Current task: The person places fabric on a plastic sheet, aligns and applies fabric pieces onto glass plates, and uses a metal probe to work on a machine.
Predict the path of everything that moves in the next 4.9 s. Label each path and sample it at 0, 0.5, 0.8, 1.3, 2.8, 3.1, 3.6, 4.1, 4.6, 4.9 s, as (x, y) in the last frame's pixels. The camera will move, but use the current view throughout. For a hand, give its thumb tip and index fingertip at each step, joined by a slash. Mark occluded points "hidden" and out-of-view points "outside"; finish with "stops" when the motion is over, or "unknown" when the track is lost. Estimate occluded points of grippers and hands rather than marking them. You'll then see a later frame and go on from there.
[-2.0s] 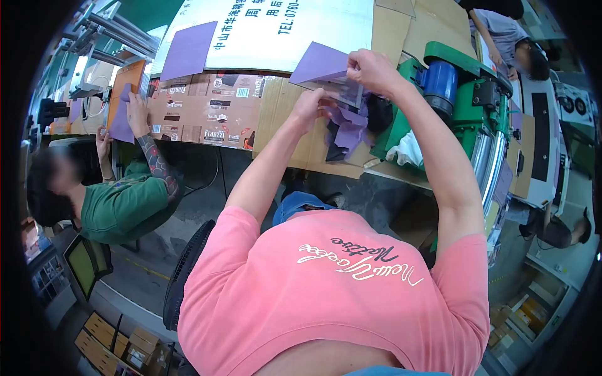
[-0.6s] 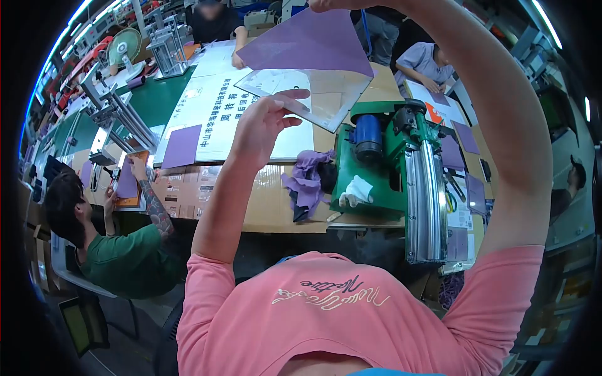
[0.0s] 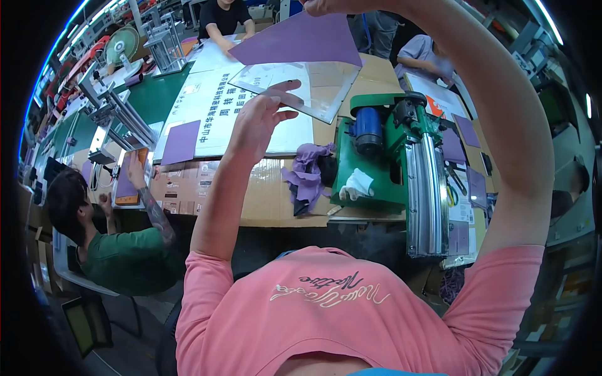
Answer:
purple fabric sheet: hidden (273, 88) (255, 120) (259, 148) (214, 70) stops
clear glass plate: (296, 85) (272, 124) hidden hidden hidden hidden hidden hidden hidden hidden
left hand: (273, 97)/(295, 94) (258, 127)/(272, 121) (251, 141)/(260, 141) (254, 170)/(260, 169) (221, 84)/(217, 86) (252, 79)/(254, 83) unknown

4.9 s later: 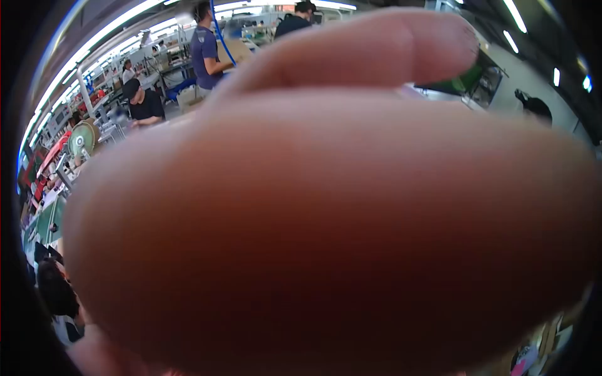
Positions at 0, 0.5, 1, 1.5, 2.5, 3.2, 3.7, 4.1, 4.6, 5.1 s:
stack of clear plates with purple fabric: (400, 228) (400, 228) (400, 228) (400, 228) (400, 228) (400, 228) (400, 228) (400, 226) (400, 231) (416, 220)
left hand: (151, 170)/outside (81, 168)/(122, 13) (241, 317)/(284, 239) (409, 328)/(412, 310) (450, 267)/(445, 253) (390, 221)/(392, 226) (316, 299)/(310, 301) (387, 229)/(375, 235) (393, 232)/(390, 234) (403, 228)/(401, 224)
right hand: outside (283, 372)/(280, 358) (389, 317)/(375, 292) (459, 311)/(449, 310) (473, 287)/(461, 283) (432, 273)/(419, 274) (417, 228)/(420, 228) (412, 222)/(421, 214) (411, 223)/(418, 218) (426, 219)/(423, 215)

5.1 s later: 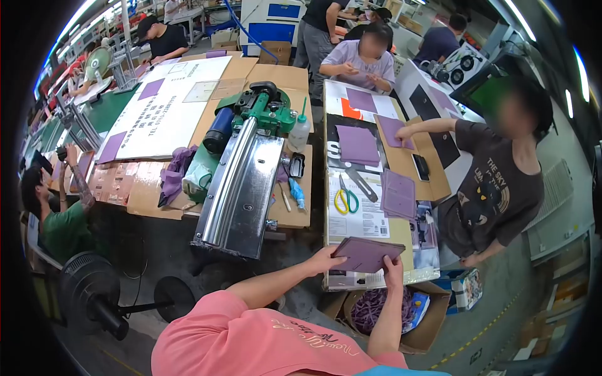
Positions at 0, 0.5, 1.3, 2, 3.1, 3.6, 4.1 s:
stack of clear plates with purple fabric: (368, 255) (365, 256) (364, 254) (367, 258) (360, 258) (342, 276) (350, 277)
left hand: (343, 259)/(345, 251) (340, 260)/(339, 247) (346, 255)/(345, 248) (347, 254)/(348, 252) (340, 264)/(341, 257) (320, 268)/(324, 267) (327, 275)/(330, 272)
right hand: (384, 258)/(384, 251) (378, 264)/(385, 251) (401, 253)/(393, 250) (399, 254)/(393, 250) (403, 248)/(388, 244) (390, 269)/(376, 267) (380, 273)/(380, 270)

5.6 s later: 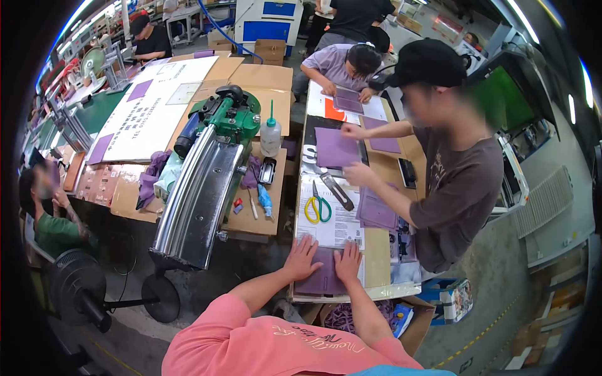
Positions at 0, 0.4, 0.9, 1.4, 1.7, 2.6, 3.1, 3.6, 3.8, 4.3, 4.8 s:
clear plate with purple fabric: hidden hidden (325, 269) (325, 269) (324, 268) (324, 284) (259, 304) (189, 292) (192, 271) (274, 199) (261, 210)
left hand: (320, 262)/(316, 242) (311, 293)/(312, 271) (292, 278)/(288, 259) (299, 286)/(289, 269) (303, 285)/(290, 268) (293, 271)/(300, 273) (213, 281)/(230, 286) (139, 253)/(152, 265) (128, 227)/(142, 237) (158, 285)/(167, 297) (105, 221)/(115, 205)
right hand: (337, 254)/(350, 242) (335, 277)/(348, 265) (348, 276)/(355, 271) (350, 274)/(355, 271) (349, 274)/(352, 270) (356, 278)/(353, 270) (313, 290)/(306, 279) (264, 300)/(260, 283) (243, 283)/(248, 261) (314, 216)/(305, 204) (297, 210)/(294, 203)

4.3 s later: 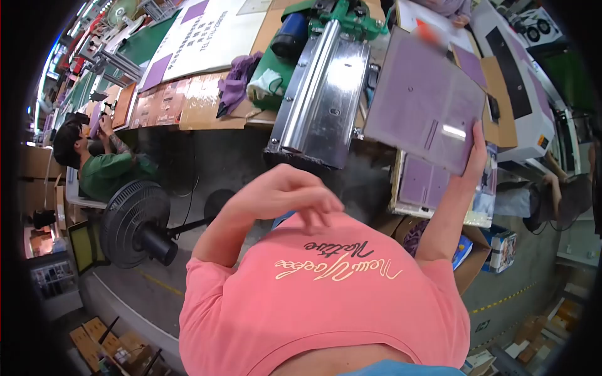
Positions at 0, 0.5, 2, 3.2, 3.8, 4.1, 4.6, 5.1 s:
clear plate with purple fabric: (425, 102) (394, 112) (302, 97) (407, 117) (375, 118) (356, 115) (306, 103) (245, 90)
left hand: (320, 188)/(327, 204) (212, 119)/(222, 99) (259, 72)/(268, 74) (256, 76)/(286, 69) (218, 81)/(225, 76) (265, 72)/(257, 68) (258, 71)/(267, 76) (191, 70)/(203, 74)
right hand: (475, 125)/(463, 112) (440, 117)/(432, 110) (363, 103)/(371, 94) (459, 121)/(448, 106) (420, 110)/(411, 103) (395, 102)/(391, 99) (401, 115)/(404, 107) (413, 135)/(416, 127)

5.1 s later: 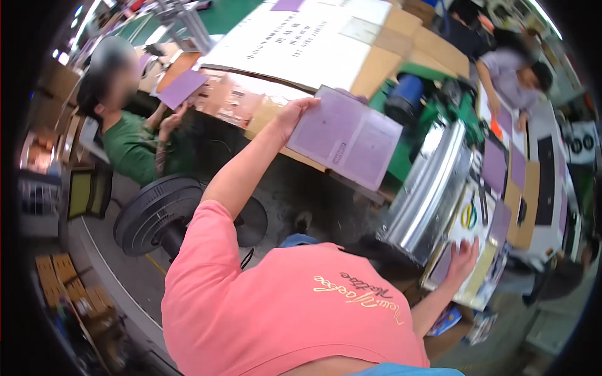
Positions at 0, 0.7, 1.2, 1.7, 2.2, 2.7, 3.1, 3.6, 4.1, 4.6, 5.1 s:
clear plate with purple fabric: (345, 137) (230, 50) stops
clear plate with purple fabric: (440, 268) (440, 268) (440, 268) (440, 268) (440, 268) (451, 267) (457, 272) (468, 296) (469, 301) (474, 292) (506, 240)
left hand: (316, 100)/(322, 109) (214, 69)/(222, 53) (268, 106)/(269, 103) (383, 188)/(389, 167) (436, 287)/(436, 276) (437, 275)/(435, 259) (439, 275)/(432, 261) (473, 270)/(471, 275) (475, 277)/(470, 283) (485, 257)/(482, 259) (424, 291)/(421, 294)
right hand: (473, 245)/(475, 236) (482, 239)/(486, 231) (370, 338)/(360, 324) outside (466, 287)/(469, 285) (464, 277)/(464, 277) (473, 283)/(473, 282) (482, 309)/(485, 308) (501, 307)/(507, 293) (495, 300)/(504, 282) (520, 271)/(519, 258)

